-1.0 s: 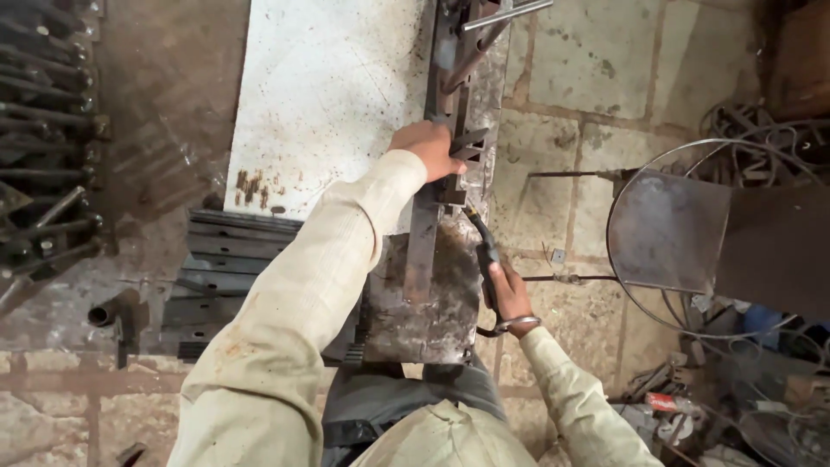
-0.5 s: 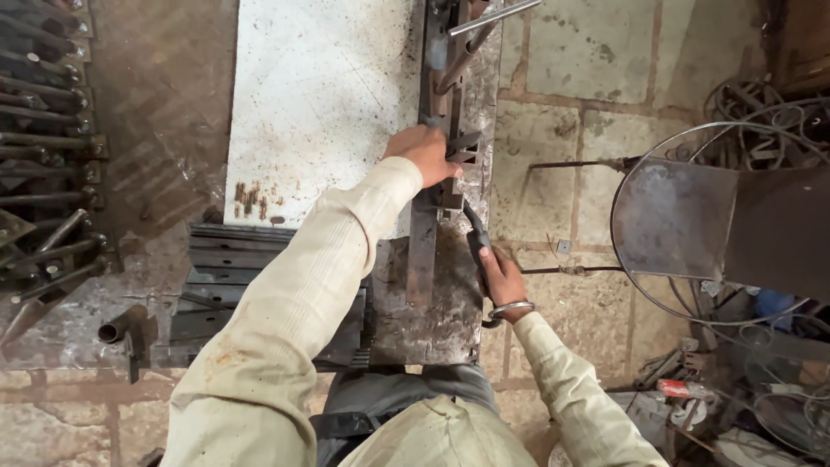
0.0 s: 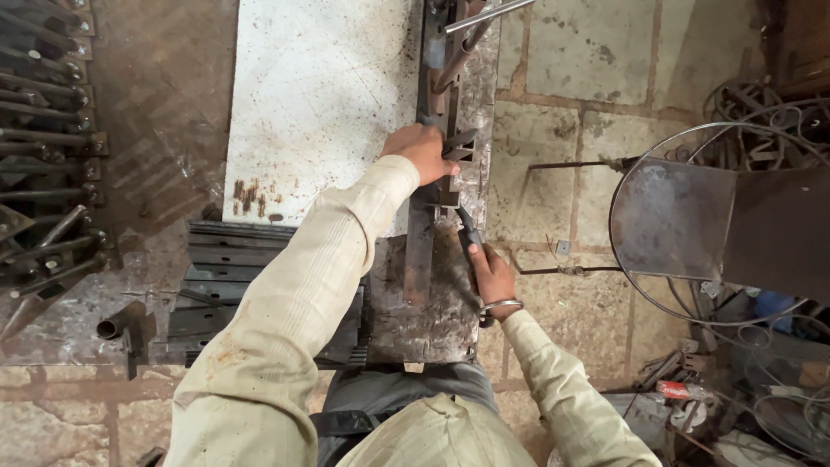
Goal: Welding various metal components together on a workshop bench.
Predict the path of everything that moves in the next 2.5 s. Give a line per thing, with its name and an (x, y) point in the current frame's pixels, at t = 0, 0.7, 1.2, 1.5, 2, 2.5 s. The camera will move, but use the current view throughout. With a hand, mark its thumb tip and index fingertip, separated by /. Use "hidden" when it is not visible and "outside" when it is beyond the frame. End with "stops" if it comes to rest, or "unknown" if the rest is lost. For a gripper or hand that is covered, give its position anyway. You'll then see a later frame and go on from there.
black welding torch: (471, 241) (472, 244) (493, 253) (519, 291) (478, 322) (333, 234)
left hand: (456, 169)/(433, 155) (459, 171)/(437, 153) (460, 173)/(435, 156) (453, 175)/(428, 162) (466, 362)/(454, 365) (328, 214)/(323, 242)
right hand: (474, 246)/(473, 257) (472, 248)/(470, 265) (497, 264)/(486, 266) (527, 320)/(516, 309) (491, 361)/(506, 328) (320, 275)/(348, 250)

